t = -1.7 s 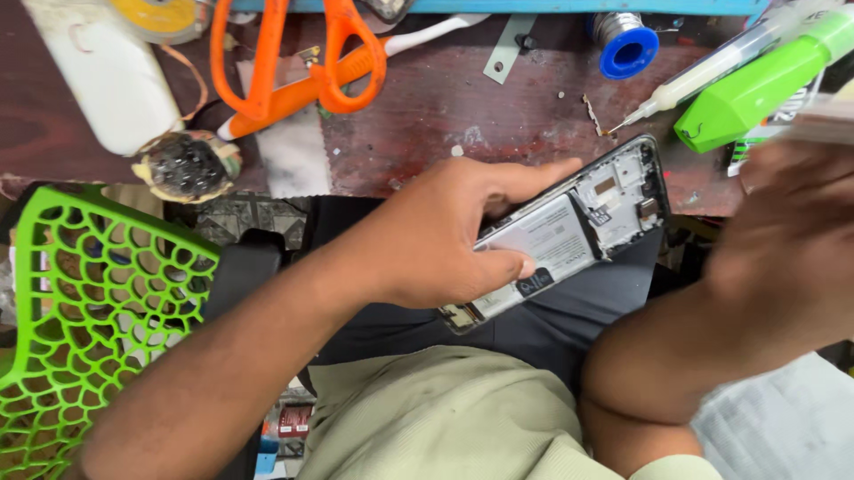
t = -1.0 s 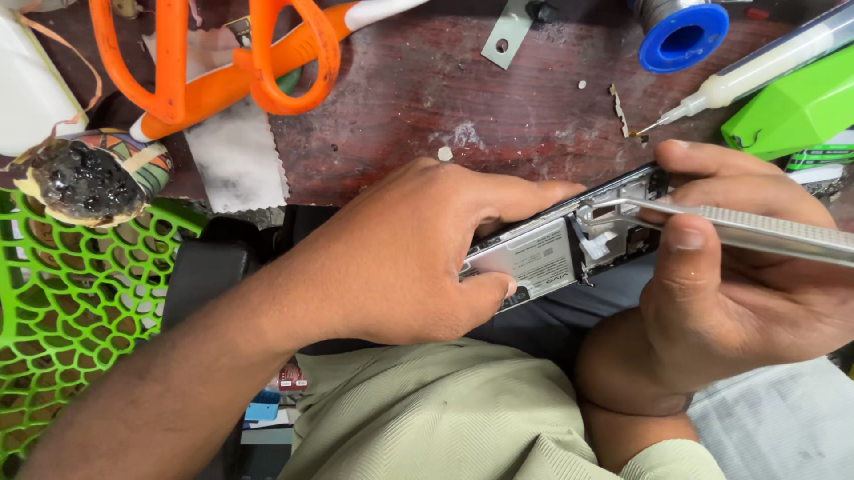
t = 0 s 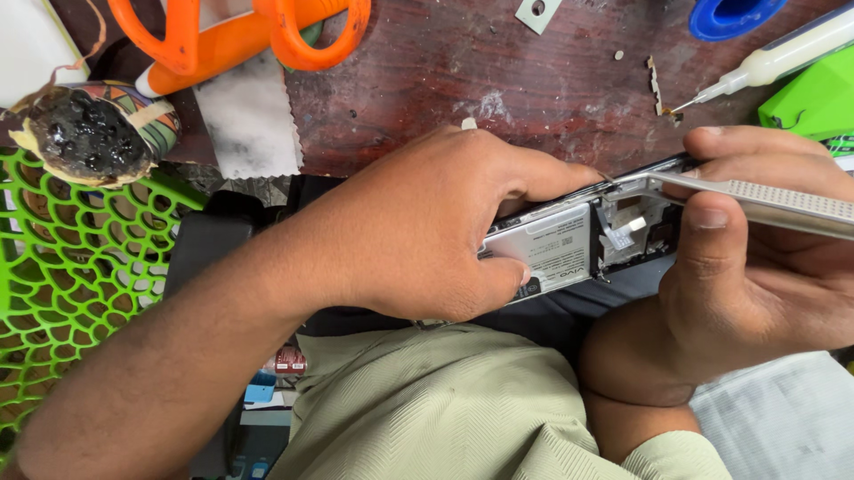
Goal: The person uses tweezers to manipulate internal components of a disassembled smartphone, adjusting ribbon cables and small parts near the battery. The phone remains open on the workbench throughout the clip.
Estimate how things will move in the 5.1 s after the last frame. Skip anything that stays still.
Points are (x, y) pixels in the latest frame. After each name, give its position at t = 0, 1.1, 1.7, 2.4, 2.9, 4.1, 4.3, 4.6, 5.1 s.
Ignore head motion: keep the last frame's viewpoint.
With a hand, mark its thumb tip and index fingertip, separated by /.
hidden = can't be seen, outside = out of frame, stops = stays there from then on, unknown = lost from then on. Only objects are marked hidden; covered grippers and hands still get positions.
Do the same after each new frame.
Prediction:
curved metal tweezers: (774, 204) (747, 217) (738, 226) (741, 227) (777, 196) (771, 204) (771, 204) (763, 202) (754, 212)
left hand: (511, 273)/(608, 202) (509, 275)/(613, 208) (504, 272)/(600, 204) (508, 273)/(606, 194) (506, 275)/(590, 163) (503, 265)/(556, 173) (506, 268)/(574, 163) (509, 272)/(579, 165) (507, 272)/(578, 158)
right hand: (711, 182)/(721, 180) (679, 193)/(691, 182) (669, 204)/(688, 186) (684, 210)/(700, 187) (707, 206)/(713, 185) (735, 202)/(721, 188) (731, 200)/(723, 184) (716, 191)/(720, 177) (708, 207)/(706, 182)

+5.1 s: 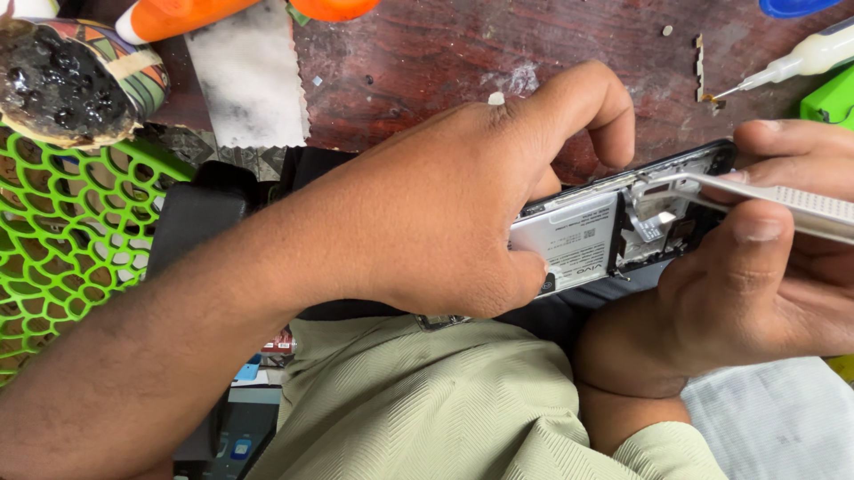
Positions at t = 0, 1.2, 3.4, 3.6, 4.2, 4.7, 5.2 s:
opened smartphone: (579, 236) (571, 232) (578, 107) (581, 100) (601, 125) (641, 194) (669, 176)
curved metal tweezers: (807, 209) (748, 229) hidden hidden hidden hidden hidden
thin orange flex cable: (701, 69) (701, 69) (701, 69) (700, 74) (775, 65) (703, 227) (671, 201)
left hand: (522, 266)/(611, 143) (521, 253)/(589, 141) (550, 154)/outside (546, 150)/outside (555, 184)/outside (579, 253)/(660, 89) (633, 264)/(636, 192)
right hand: (760, 202)/(747, 174) (666, 201)/(694, 183) outside (737, 121)/(742, 100) (806, 103)/(827, 95) (798, 238)/(759, 229) (752, 216)/(717, 212)

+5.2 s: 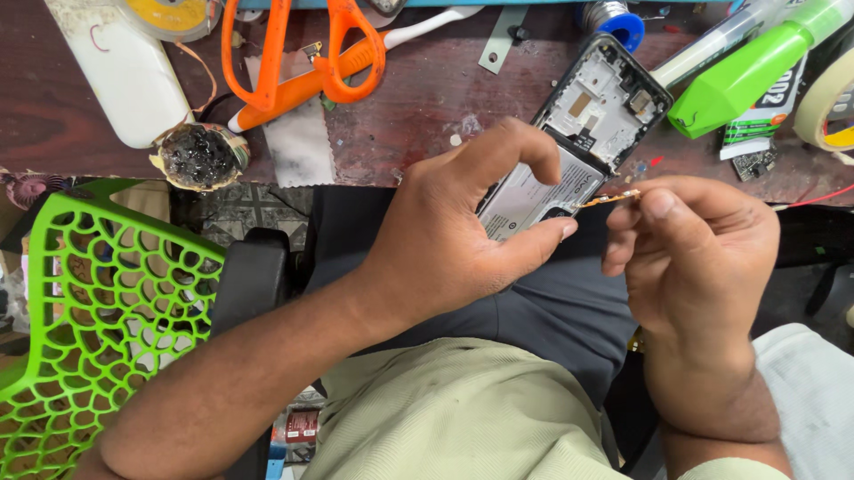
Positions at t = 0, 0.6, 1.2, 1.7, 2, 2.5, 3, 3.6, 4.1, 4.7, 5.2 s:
opened smartphone: (563, 163) (564, 154) (565, 176) (554, 222) (556, 253) (553, 260) stops
thin orange flex cable: (607, 200) (596, 200) (585, 226) (607, 235) (581, 234) (565, 233) (559, 234) (556, 237) (553, 239) (555, 241) (559, 243)
left hand: (562, 226)/(543, 174) (553, 221)/(549, 206) (552, 242)/(555, 226) (532, 252)/(565, 146) (512, 279)/(573, 170) (512, 280)/(581, 176) (512, 282)/(579, 177) (521, 272)/(580, 181) (529, 265)/(583, 182) (526, 258)/(582, 183) (529, 265)/(588, 177)
right hand: (662, 198)/(640, 201) (666, 201)/(632, 186) (606, 209)/(615, 218) (627, 219)/(632, 223) (638, 247)/(614, 228) (615, 235)/(593, 226) (615, 239)/(589, 227) (605, 236)/(587, 226) (607, 243)/(574, 219) (608, 257)/(581, 225) (611, 261)/(588, 233)

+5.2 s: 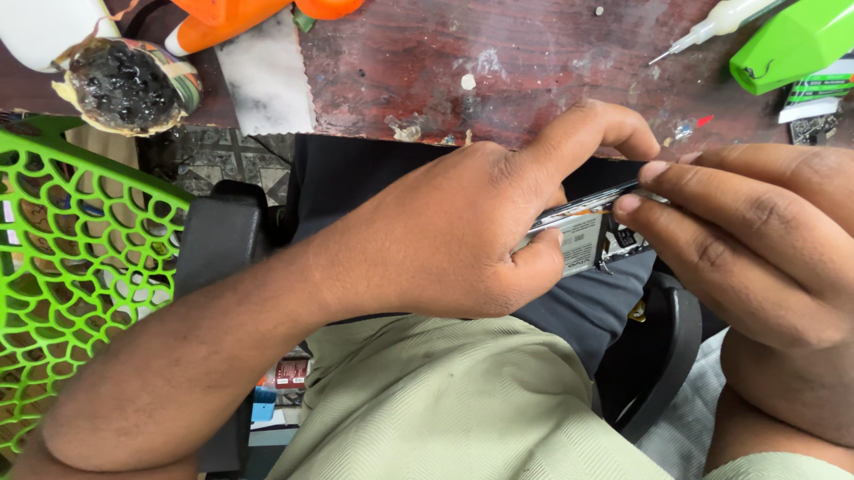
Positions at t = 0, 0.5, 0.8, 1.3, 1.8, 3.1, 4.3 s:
opened smartphone: (576, 235) (575, 233) (574, 231) (577, 233) (577, 233) (588, 228) (584, 219)
left hand: (551, 237)/(640, 129) (547, 238)/(636, 130) (551, 233)/(642, 126) (553, 235)/(638, 130) (554, 231)/(636, 133) (562, 224)/(649, 121) (573, 212)/(642, 108)
right hand: (647, 234)/(627, 200) (634, 225)/(625, 200) (634, 208)/(619, 190) (641, 225)/(615, 191) (652, 236)/(614, 198) (744, 190)/(825, 110) (603, 191)/(650, 141)

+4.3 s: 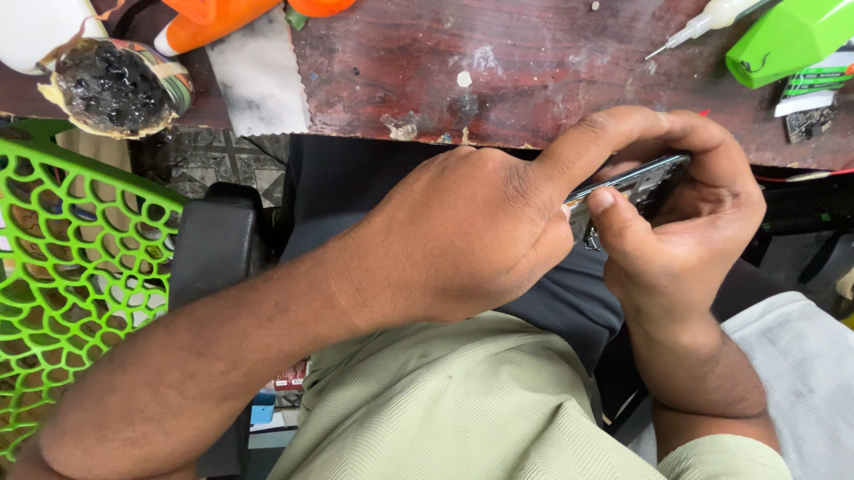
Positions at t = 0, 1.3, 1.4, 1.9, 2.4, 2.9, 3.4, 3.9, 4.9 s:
opened smartphone: (580, 216) (573, 223) (573, 221) (539, 126) (529, 99) (530, 91) (528, 91) (525, 100) (521, 90)
curved metal tweezers: hidden hidden hidden hidden hidden hidden (792, 148) (735, 165) (715, 168)
thin orange flex cable: (576, 204) hidden hidden hidden (602, 81) (603, 74) (606, 65) (581, 95) (581, 98)
left hand: (570, 209)/(638, 103) (534, 232)/(656, 96) (529, 232)/(634, 100) (529, 100)/outside (498, 56)/outside (494, 57)/outside (472, 71)/outside stops
right hand: (599, 188)/(646, 138) (608, 191)/(660, 150) (617, 185)/(670, 148) (631, 182)/(671, 100) (805, 28)/outside (836, 23)/outside (705, 116)/(733, 48) (634, 143)/(679, 128) (619, 147)/(655, 128)

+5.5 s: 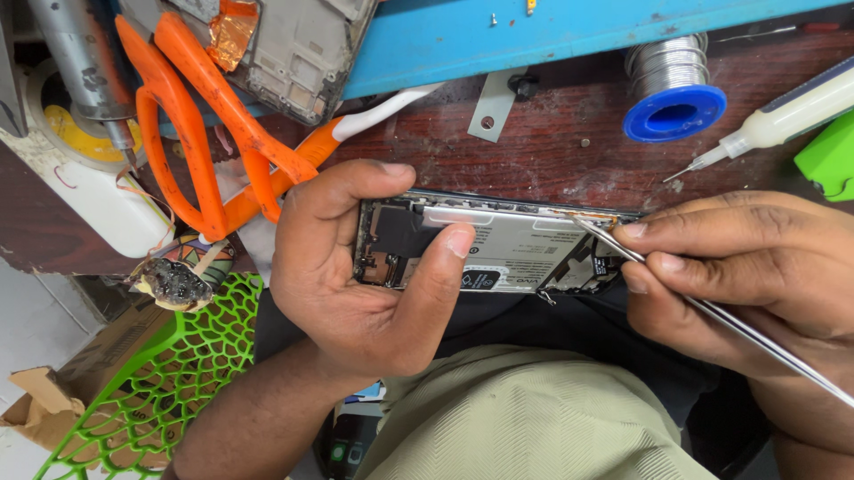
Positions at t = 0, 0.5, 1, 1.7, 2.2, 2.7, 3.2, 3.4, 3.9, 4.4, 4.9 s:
curved metal tweezers: (734, 324) (732, 318) (727, 317) (718, 321) (755, 319) (752, 321) (766, 323) (767, 328) (775, 325) stops
right hand: (623, 263)/(663, 260) (625, 269)/(661, 263) (622, 270)/(658, 260) (617, 268)/(650, 257) (652, 272)/(701, 273) (649, 267)/(695, 273) (659, 267)/(722, 274) (660, 269)/(723, 277) (674, 268)/(722, 266) (670, 267)/(734, 278) (663, 266)/(727, 276)

